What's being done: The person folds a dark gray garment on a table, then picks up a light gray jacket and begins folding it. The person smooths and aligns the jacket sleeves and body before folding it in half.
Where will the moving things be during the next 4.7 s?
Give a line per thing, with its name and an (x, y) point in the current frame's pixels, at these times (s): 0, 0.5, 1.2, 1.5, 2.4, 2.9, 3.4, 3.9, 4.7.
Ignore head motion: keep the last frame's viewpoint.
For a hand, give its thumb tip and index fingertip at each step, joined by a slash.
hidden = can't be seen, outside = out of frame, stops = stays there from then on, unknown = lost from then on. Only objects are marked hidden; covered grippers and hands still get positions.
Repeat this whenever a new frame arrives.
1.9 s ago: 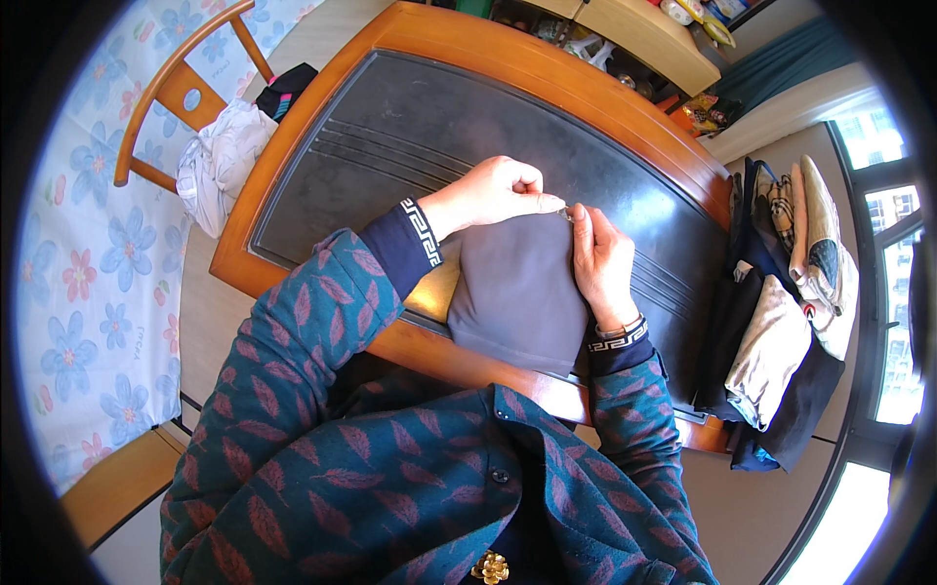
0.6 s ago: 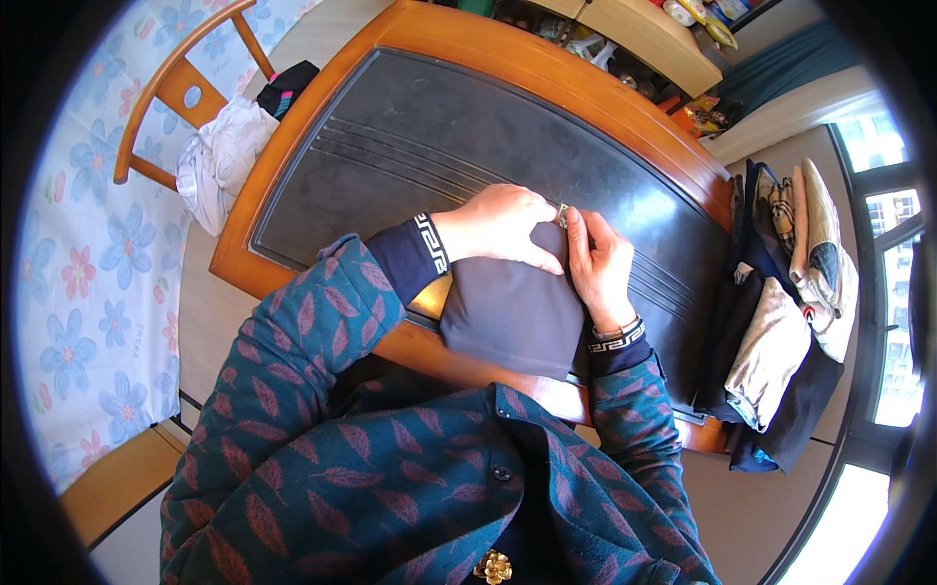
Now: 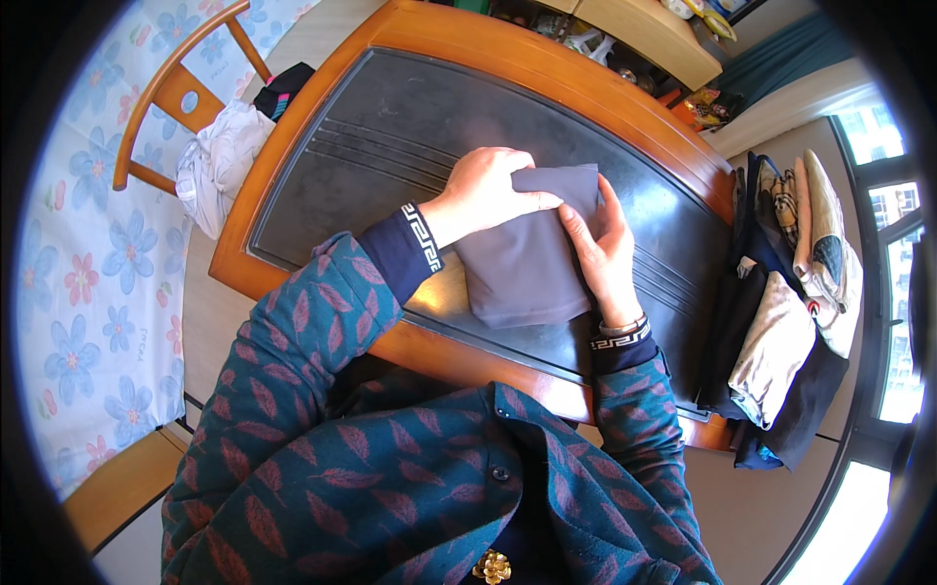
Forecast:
dark gray garment: (527, 252) (526, 251) (523, 282) (521, 281) (520, 288) (521, 291) (527, 278) (519, 285) (523, 260)
left hand: (552, 204)/(523, 177) (548, 202)/(532, 177) (553, 235)/(552, 207) (551, 244)/(538, 222) (545, 251)/(536, 225) (549, 255)/(540, 225) (547, 238)/(539, 208) (552, 243)/(536, 215) (553, 206)/(533, 193)
right hand: (563, 210)/(596, 178) (578, 206)/(598, 177) (569, 212)/(583, 195) (588, 206)/(591, 200) (583, 204)/(596, 225) (592, 200)/(610, 237) (574, 205)/(591, 182) (583, 206)/(588, 186) (564, 208)/(586, 183)

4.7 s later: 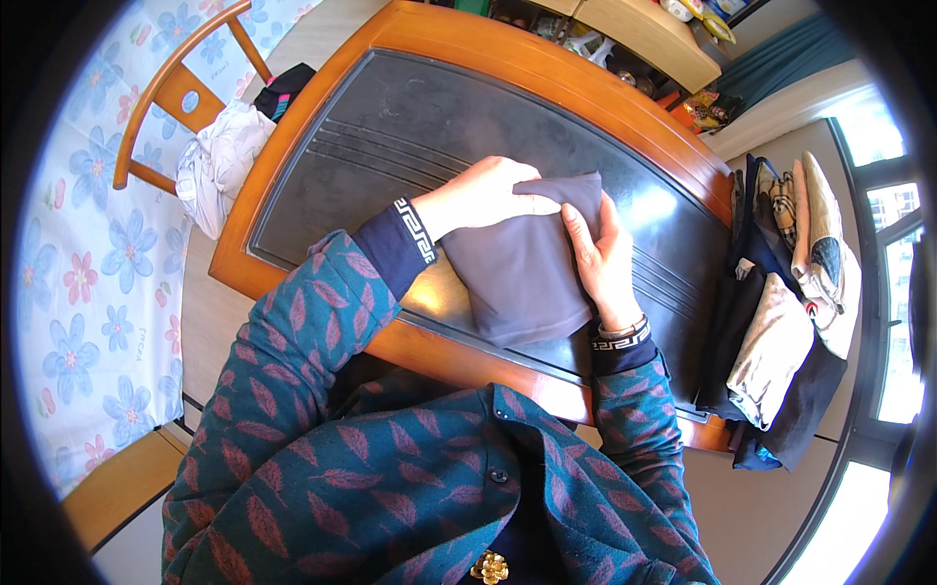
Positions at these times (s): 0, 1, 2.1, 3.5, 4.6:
dark gray garment: (523, 262) (550, 193) (555, 199) (561, 196) (698, 272)
left hand: (553, 207)/(533, 194) (521, 140)/(516, 143) (544, 176)/(549, 157) (541, 167)/(548, 160) (510, 154)/(509, 162)
right hand: (564, 210)/(585, 185) (619, 213)/(608, 177) (607, 202)/(598, 192) (604, 205)/(600, 185) (699, 286)/(704, 268)

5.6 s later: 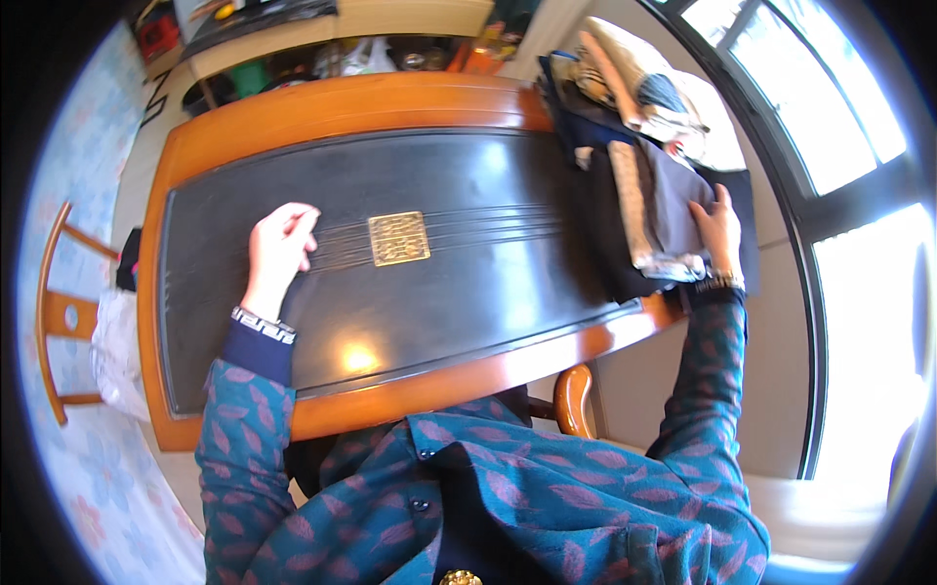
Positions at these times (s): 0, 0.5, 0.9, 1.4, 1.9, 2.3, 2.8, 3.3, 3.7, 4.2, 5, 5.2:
light gray jacket: (117, 348) (117, 348) (117, 348) (119, 349) (164, 260) (177, 268) (325, 158) (295, 173) (292, 187) (293, 200) (302, 221) (297, 226)
left hand: (316, 212)/(320, 215) (296, 193)/(300, 198) (128, 280)/(120, 287) (132, 312)/(136, 315) (300, 195)/(293, 197) (336, 225)/(331, 202) (319, 226)/(309, 176) (314, 218)/(291, 177) (258, 201)/(220, 157) (258, 206)/(240, 174) (217, 211)/(203, 183) (208, 205)/(186, 187)
right hand: (691, 198)/(712, 185) (656, 187)/(664, 171) (366, 253)/(353, 232) (305, 290)/(291, 276) (311, 251)/(322, 186) (342, 208)/(339, 192) (566, 140)/(558, 140) (383, 235)/(375, 199) (384, 222)/(370, 210) (383, 246)/(372, 253) (370, 245)/(369, 232) (367, 272)/(373, 266)

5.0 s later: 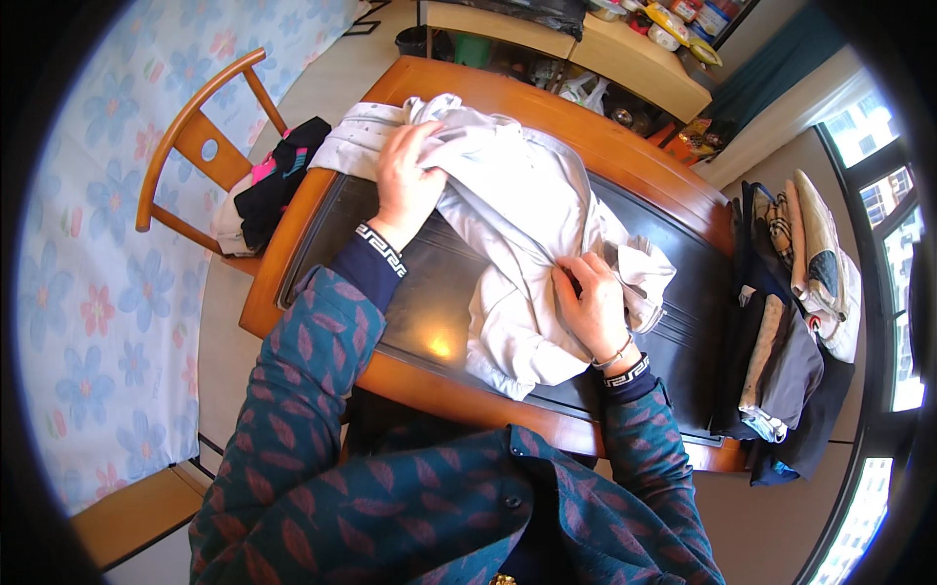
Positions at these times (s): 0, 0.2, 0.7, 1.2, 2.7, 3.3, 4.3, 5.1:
light gray jacket: (520, 219) (514, 221) (557, 189) (541, 193) (540, 287) (522, 290) (517, 315) (571, 289)
left hand: (433, 157)/(437, 124) (428, 146)/(417, 117) (459, 154)/(431, 123) (464, 165)/(464, 143) (546, 269)/(554, 230) (539, 265)/(542, 247) (439, 240)/(460, 212) (404, 190)/(397, 180)
right hand: (556, 274)/(561, 262) (545, 296)/(551, 293) (694, 241)/(697, 235) (545, 296)/(546, 280) (647, 277)/(657, 263) (592, 262)/(596, 244) (615, 359)/(636, 329) (712, 321)/(721, 323)

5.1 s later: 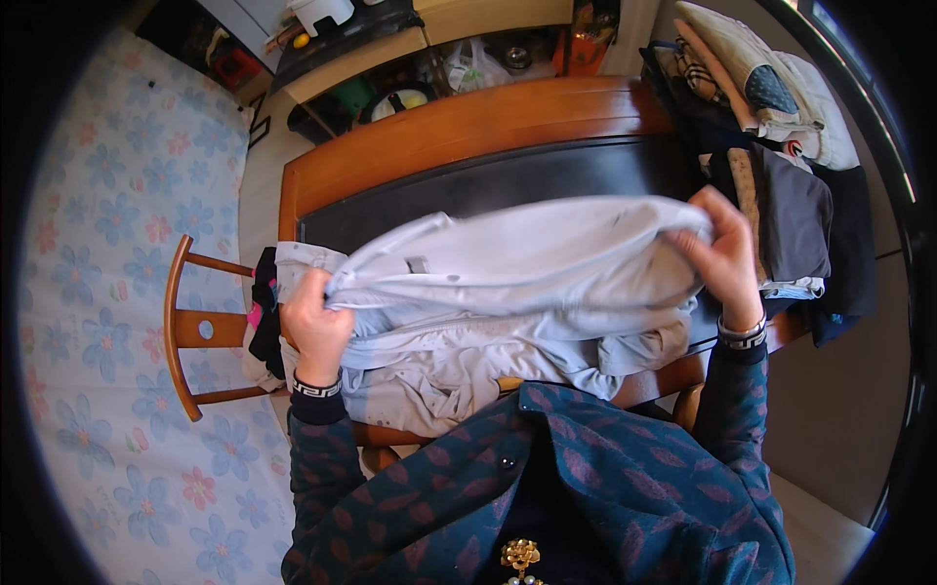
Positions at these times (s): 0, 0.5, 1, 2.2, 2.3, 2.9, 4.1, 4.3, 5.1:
light gray jacket: (498, 292) (484, 267) (469, 283) (486, 242) (486, 242) (485, 243) (489, 237) (491, 234) (483, 238)
left hand: (340, 290)/(328, 290) (394, 247)/(369, 213) (351, 250)/(348, 237) (430, 258)/(420, 232) (429, 256)/(418, 231) (401, 250)/(388, 226) (422, 357)/(432, 338) (424, 349)/(434, 331) (395, 347)/(398, 337)
right hand: (662, 230)/(677, 223) (614, 219)/(617, 185) (642, 228)/(637, 208) (625, 221)/(630, 196) (630, 219)/(634, 196) (655, 246)/(647, 221) (617, 308)/(608, 277) (556, 341)/(550, 314) (667, 264)/(661, 247)

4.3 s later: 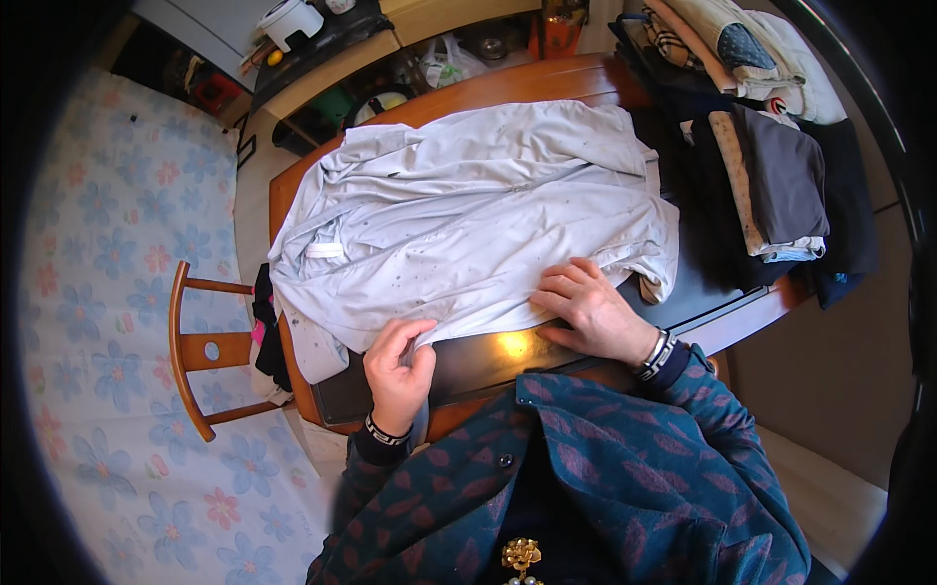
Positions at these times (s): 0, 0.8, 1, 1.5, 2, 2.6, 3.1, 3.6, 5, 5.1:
light gray jacket: (476, 225) (467, 229) (467, 230) (470, 233) (455, 213) (475, 243) (474, 253) stops
left hand: (420, 346)/(429, 327) (392, 348)/(393, 337) (359, 351)/(362, 342) (344, 364)/(343, 350) (296, 318)/(292, 295) (383, 377)/(393, 359) (427, 346)/(425, 306) (411, 292)/(384, 254) (473, 363)/(458, 313) (470, 387)/(455, 334)
right hand: (555, 326)/(544, 299) (659, 237)/(650, 220) (681, 229)/(674, 208) (712, 253)/(700, 238) (685, 189)/(670, 180) (706, 238)/(696, 229) (690, 243)/(661, 218) (645, 230)/(654, 197) (510, 381)/(482, 348) (512, 373)/(484, 340)

